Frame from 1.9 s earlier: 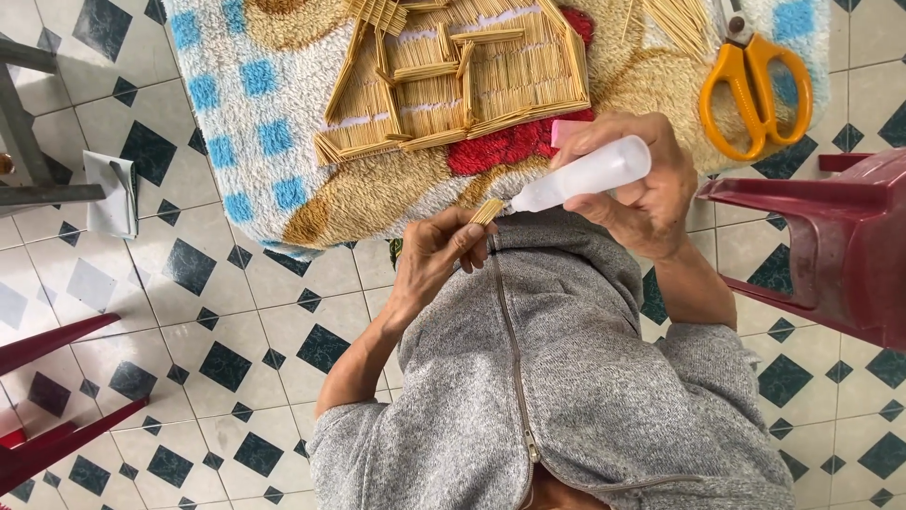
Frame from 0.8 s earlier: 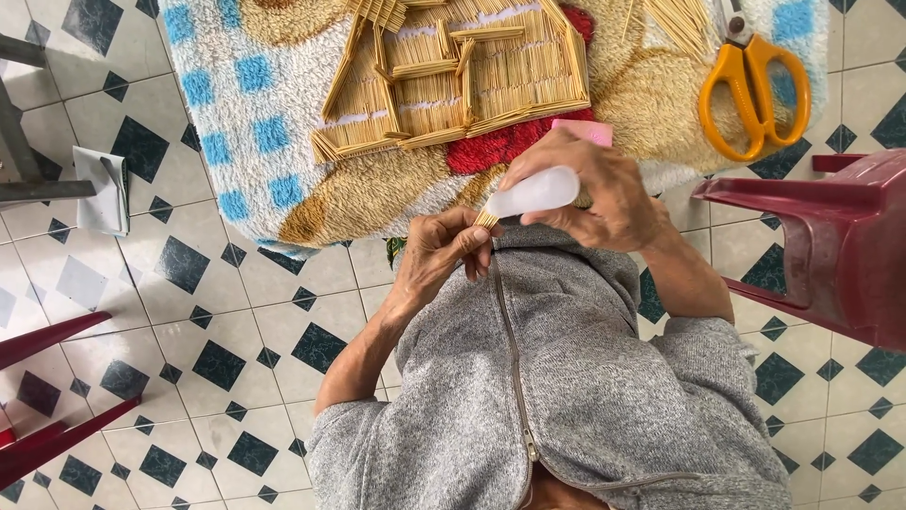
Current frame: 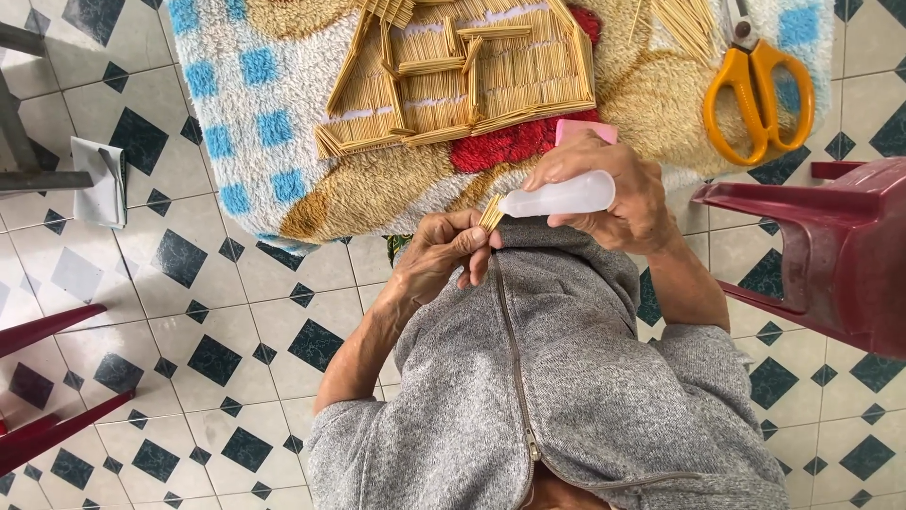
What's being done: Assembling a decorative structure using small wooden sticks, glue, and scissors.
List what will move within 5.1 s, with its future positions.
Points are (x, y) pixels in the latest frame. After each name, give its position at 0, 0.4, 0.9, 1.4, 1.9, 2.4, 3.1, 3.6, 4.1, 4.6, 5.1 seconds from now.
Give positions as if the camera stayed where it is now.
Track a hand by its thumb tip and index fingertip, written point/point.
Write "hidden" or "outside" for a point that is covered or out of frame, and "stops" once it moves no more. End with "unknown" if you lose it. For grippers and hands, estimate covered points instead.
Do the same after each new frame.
translucent white glue bottle: (561, 195) (545, 199) (572, 176) (565, 164) (564, 181) (578, 165) (570, 173) (552, 187) (559, 185) (553, 190) (560, 191)
small bundle of wooden sticks: (491, 214) (491, 222) (490, 206) (500, 220) (500, 238) (488, 208) stops
left hand: (488, 229)/(498, 245) (492, 229)/(500, 245) (478, 219)/(488, 219) (467, 226)/(476, 212) (471, 240)/(482, 221) (468, 218)/(472, 216) (477, 225)/(488, 234) (479, 225)/(492, 240) (479, 226)/(492, 240) (481, 229)/(488, 240) (477, 223)/(486, 244)
right hand: (546, 222)/(552, 185) (533, 219)/(539, 184) (550, 201)/(562, 160) (550, 183)/(568, 136) (551, 199)/(558, 152) (562, 185)/(577, 137) (554, 197)/(571, 150) (537, 207)/(553, 170) (547, 210)/(563, 172) (538, 213)/(551, 177) (550, 216)/(565, 179)

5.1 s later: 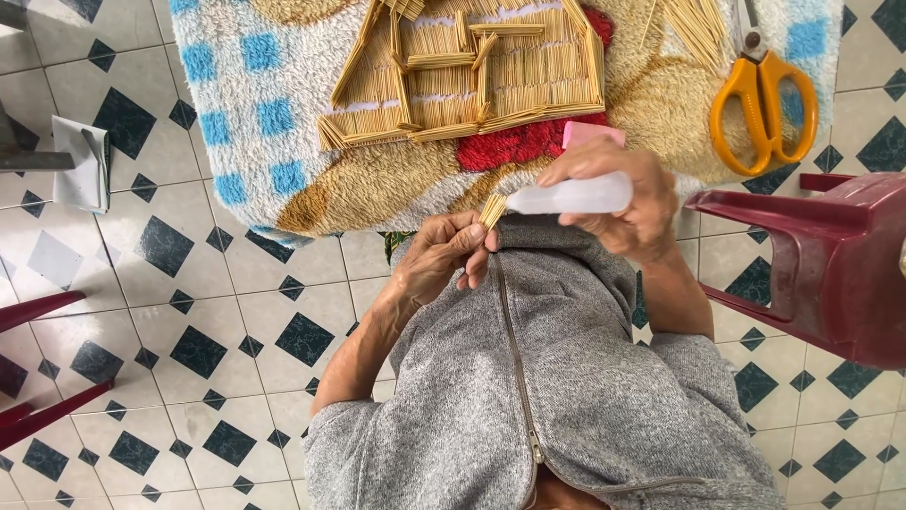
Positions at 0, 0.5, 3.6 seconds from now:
translucent white glue bottle: (572, 195) (548, 195) hidden
small bundle of wooden sticks: (493, 211) (491, 215) (466, 208)
left hand: (483, 224)/(492, 246) (486, 222)/(494, 242) (464, 225)/(481, 238)

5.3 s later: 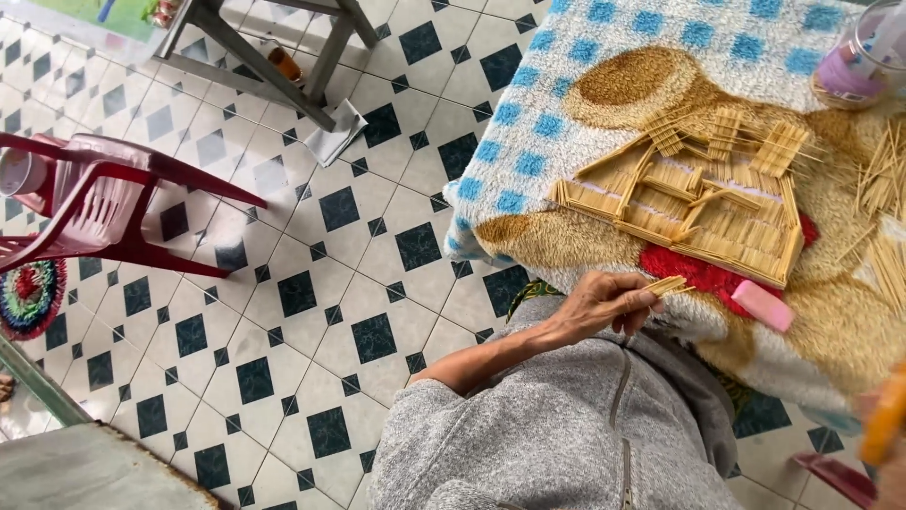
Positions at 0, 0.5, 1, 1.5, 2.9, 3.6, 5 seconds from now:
small bundle of wooden sticks: (662, 288) (666, 286) (664, 287) (664, 290) (662, 293) (661, 293) (676, 326)
orange-handled scissors: (886, 411) (755, 341) (747, 345) (742, 346) (743, 347) (733, 351) outside
left hand: (653, 298)/(661, 308) (654, 292)/(658, 309) (654, 293)/(658, 310) (659, 296)/(659, 314) (657, 301)/(658, 316) (656, 302)/(657, 317) (672, 333)/(666, 351)
right hand: (839, 408)/(882, 379) (744, 383)/(778, 349) (745, 386)/(771, 356) (744, 381)/(769, 352) (745, 384)/(768, 355) (741, 387)/(763, 355) (680, 348)/(674, 306)

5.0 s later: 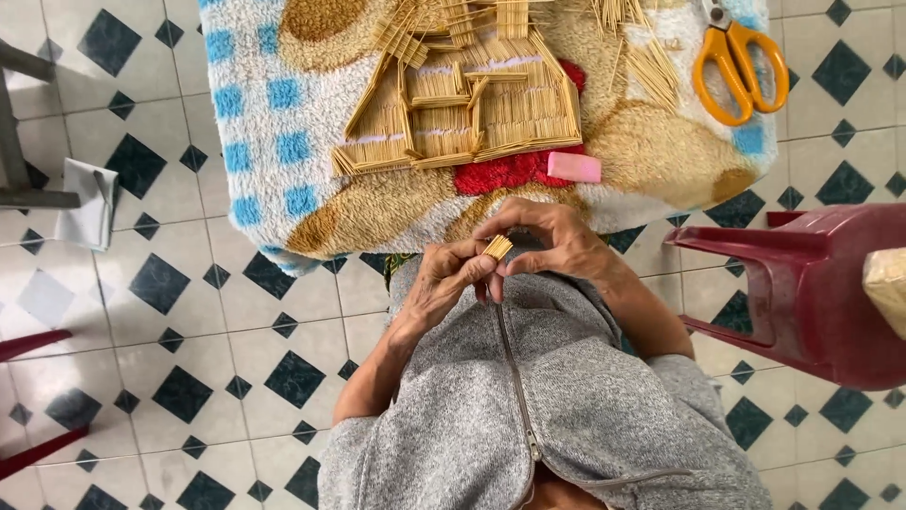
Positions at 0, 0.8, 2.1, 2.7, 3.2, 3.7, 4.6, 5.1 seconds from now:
small bundle of wooden sticks: (497, 248) (500, 253) (497, 239) (504, 241) (490, 227) (500, 217) (477, 227) (483, 229)
orange-handled scissors: (728, 42) (728, 42) (728, 42) (728, 42) (728, 42) (747, 30) (574, 237) (579, 236)
left hand: (496, 257)/(503, 274) (492, 262)/(493, 282) (487, 252)/(502, 250) (490, 255)/(500, 254) (488, 241)/(500, 252) (499, 234)/(511, 242) (467, 243)/(482, 251) (476, 242)/(489, 252)
right hand: (510, 267)/(484, 230) (501, 263)/(495, 243) (504, 236)/(506, 229) (504, 241)/(507, 229) (524, 219)/(506, 196) (748, 78)/(794, 26) (592, 269)/(595, 214) (600, 269)/(599, 215)

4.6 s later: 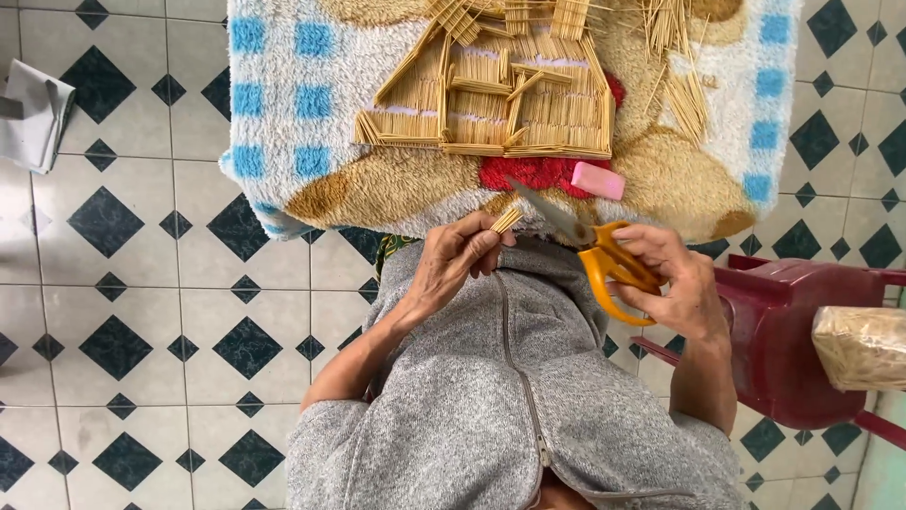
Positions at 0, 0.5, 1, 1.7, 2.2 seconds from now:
small bundle of wooden sticks: (505, 220) (510, 222) (509, 212) (470, 188) (457, 189)
orange-handled scissors: (597, 246) (602, 246) (794, 88) (816, 122) (816, 122)
left hand: (493, 235)/(506, 245) (501, 235)/(511, 247) (506, 228)/(515, 236) (471, 202)/(479, 207) (463, 197)/(470, 208)
right hand: (606, 280)/(621, 227) (614, 282)/(625, 229) (748, 128)/(819, 93) (792, 240)/(787, 227) (698, 259)/(673, 261)

